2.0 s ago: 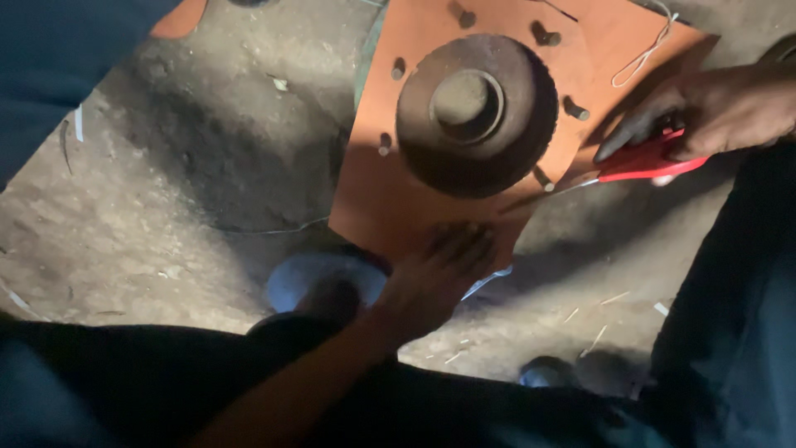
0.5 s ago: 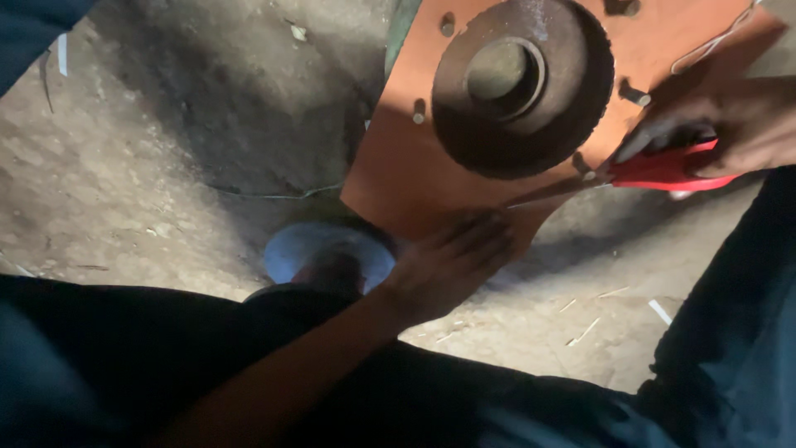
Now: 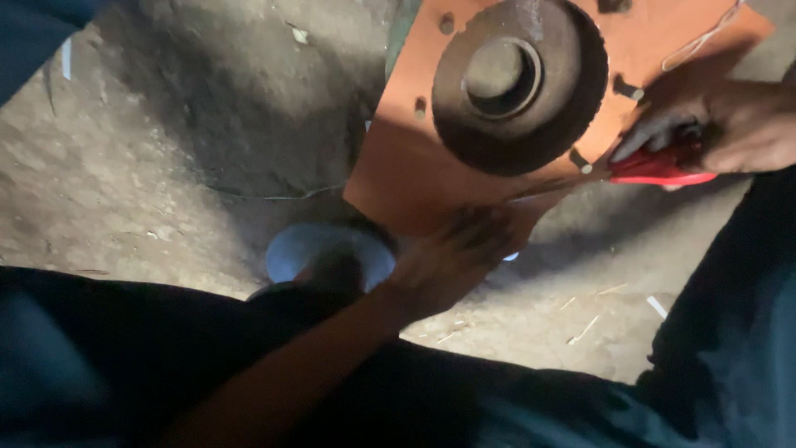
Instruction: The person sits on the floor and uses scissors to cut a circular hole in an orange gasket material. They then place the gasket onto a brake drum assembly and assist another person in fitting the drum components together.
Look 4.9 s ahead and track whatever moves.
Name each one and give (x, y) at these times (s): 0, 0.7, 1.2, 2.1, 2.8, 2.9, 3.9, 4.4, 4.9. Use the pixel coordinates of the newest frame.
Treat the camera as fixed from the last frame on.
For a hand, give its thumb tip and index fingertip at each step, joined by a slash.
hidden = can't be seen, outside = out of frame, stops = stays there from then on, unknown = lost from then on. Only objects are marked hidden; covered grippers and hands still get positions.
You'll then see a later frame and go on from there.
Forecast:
red-handled scissors: (634, 171) (627, 189) (618, 199) (608, 207) (592, 201) (590, 205) (622, 222) (702, 200) (657, 192)
orange gasket sheet: (429, 174) (434, 176) (431, 167) (436, 160) (434, 163) (432, 160) (441, 159) (458, 143) (461, 135)
left hand: (483, 266)/(508, 240) (487, 267)/(513, 243) (486, 263)/(518, 234) (486, 265)/(522, 241) (474, 271)/(515, 245) (471, 274)/(511, 246) (457, 269)/(470, 244) (455, 196)/(454, 190) (469, 196)/(468, 199)
right hand: (677, 177)/(623, 157) (659, 218)/(605, 178) (669, 209)/(628, 164) (632, 231)/(632, 183) (620, 210)/(608, 181) (624, 212)/(601, 182) (651, 250)/(644, 200) (748, 261)/(763, 219) (668, 240)/(687, 174)

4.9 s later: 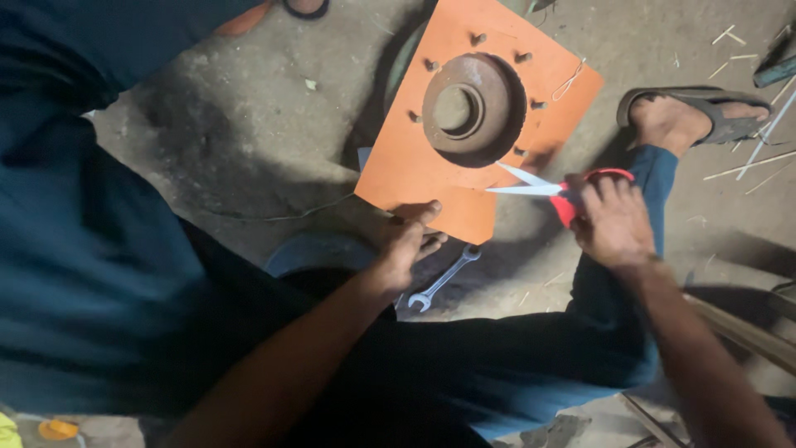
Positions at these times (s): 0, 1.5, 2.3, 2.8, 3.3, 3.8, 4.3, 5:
red-handled scissors: (560, 192) (509, 188) (488, 194) (486, 194) (479, 193) (474, 192) (477, 194) (509, 246)
orange gasket sheet: (425, 164) (419, 164) (416, 154) (415, 148) (412, 151) (413, 150) stops
left hand: (437, 207)/(434, 214) (442, 241)/(462, 213) (463, 236)/(466, 223) (473, 218)/(468, 205) (414, 229)/(427, 209) (426, 222)/(433, 209) (424, 224)/(433, 205) (410, 225)/(420, 204)
right hand: (574, 223)/(574, 176) (530, 214)/(515, 172) (508, 219)/(495, 179) (506, 225)/(493, 185) (501, 229)/(486, 180) (504, 233)/(500, 201) (504, 233)/(504, 209) (531, 272)/(504, 232)

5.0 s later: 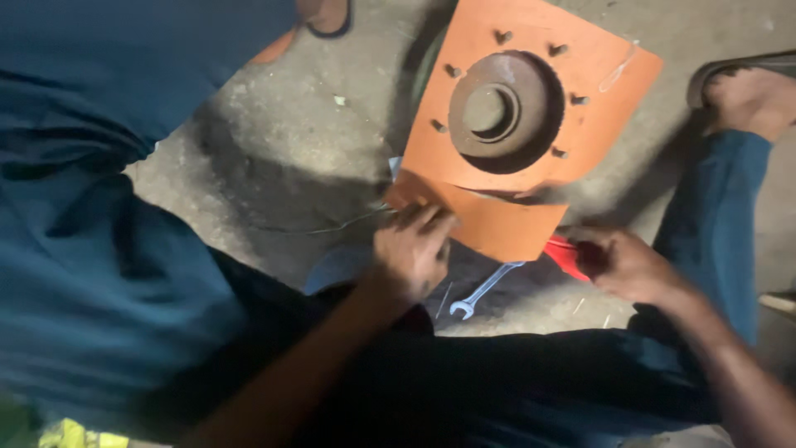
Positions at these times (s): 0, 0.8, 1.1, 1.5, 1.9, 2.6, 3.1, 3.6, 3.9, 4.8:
red-handled scissors: (560, 251) (556, 262) (548, 260) (533, 273) (542, 272) (452, 188) (440, 175) (492, 252) (492, 254) (499, 254)
left hand: (442, 237)/(451, 216) (443, 238)/(455, 215) (450, 240)/(459, 214) (444, 235)/(452, 214) (439, 231)/(451, 209) (442, 240)/(455, 217) (436, 171)/(420, 153) (423, 186)/(412, 177) (420, 186)/(411, 175) (423, 185)/(418, 172)
right hand: (587, 280)/(555, 235) (552, 264)/(548, 240) (540, 256)/(532, 231) (523, 265)/(522, 272) (543, 266)/(536, 243) (518, 242)/(509, 232) (505, 228)/(495, 228) (492, 240)/(480, 235) stops

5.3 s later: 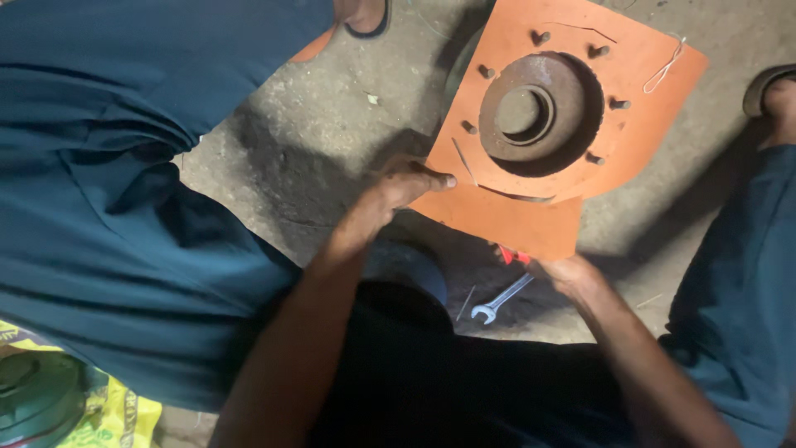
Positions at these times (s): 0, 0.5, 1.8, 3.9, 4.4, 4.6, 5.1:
red-handled scissors: (511, 255) (506, 251) (489, 249) (689, 63) (682, 46) (666, 54) (663, 40)
orange gasket sheet: (485, 169) (485, 168) (486, 166) (500, 173) (525, 46) (517, 55) (517, 55)
left hand: (452, 184)/(442, 177) (452, 182)/(442, 177) (443, 146)/(433, 141) unknown
right hand: (509, 237)/(500, 235) (508, 234)/(496, 226) (490, 218)/(481, 218) (725, 126)/(712, 52) (716, 61)/(684, 27) (722, 74)/(657, 44) (716, 54)/(670, 27)

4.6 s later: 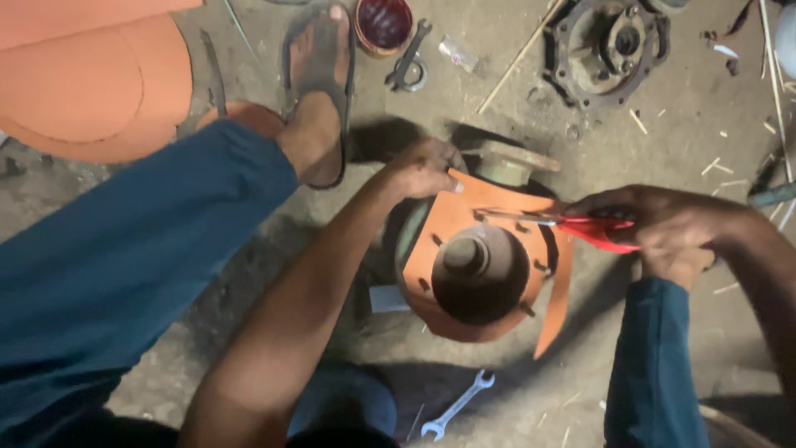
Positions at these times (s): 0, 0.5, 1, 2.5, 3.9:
red-handled scissors: (566, 224) (566, 215) (537, 209) (517, 207) (505, 199)
left hand: (465, 191)/(464, 170) (459, 192)/(460, 175) (458, 183)/(459, 165) (452, 190)/(461, 164) (434, 237)/(432, 236)
right hand: (606, 248)/(558, 215) (601, 236)/(567, 206) (559, 231)/(539, 205) (532, 217)/(518, 175) (532, 195)/(515, 185)

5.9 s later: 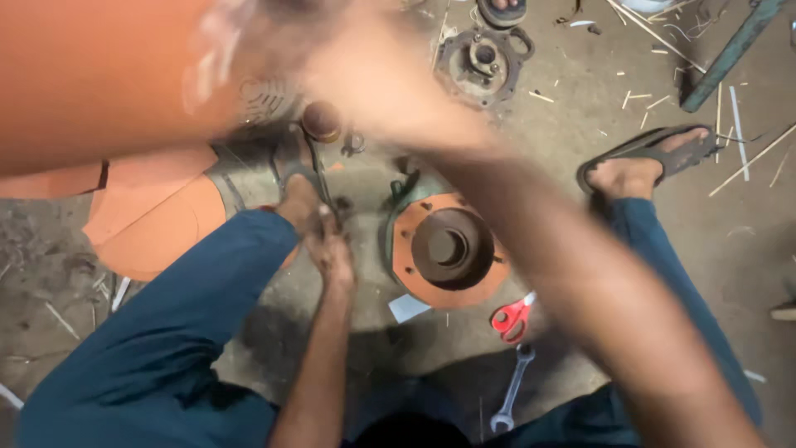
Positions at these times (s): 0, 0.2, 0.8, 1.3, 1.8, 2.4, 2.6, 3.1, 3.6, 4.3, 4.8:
orange gasket sheet: (410, 224) (410, 224) (427, 215) (486, 139) (503, 99) stops
studded metal drum housing: (448, 248) (448, 248) (454, 241) (519, 161) (535, 118) stops
orange gasket offcut with string: (124, 81) (38, 142) stops
left hand: (327, 209)/(337, 207) (322, 207)/(336, 207) (354, 221)/(373, 227) (452, 113)/(449, 133) (416, 100)/(418, 112) outside/(158, 2) (157, 52)/(137, 45) (302, 195)/(299, 201) (241, 59)/(240, 70) (190, 96)/(186, 104) (172, 157)/(164, 160)
right hand: (135, 137)/(197, 75) (313, 194)/(306, 151) (480, 161)/(482, 164) (610, 97)/(605, 109) (761, 110)/(742, 117) outside (613, 60)/(623, 52) (425, 208)/(424, 207) outside outside/(433, 18) outside

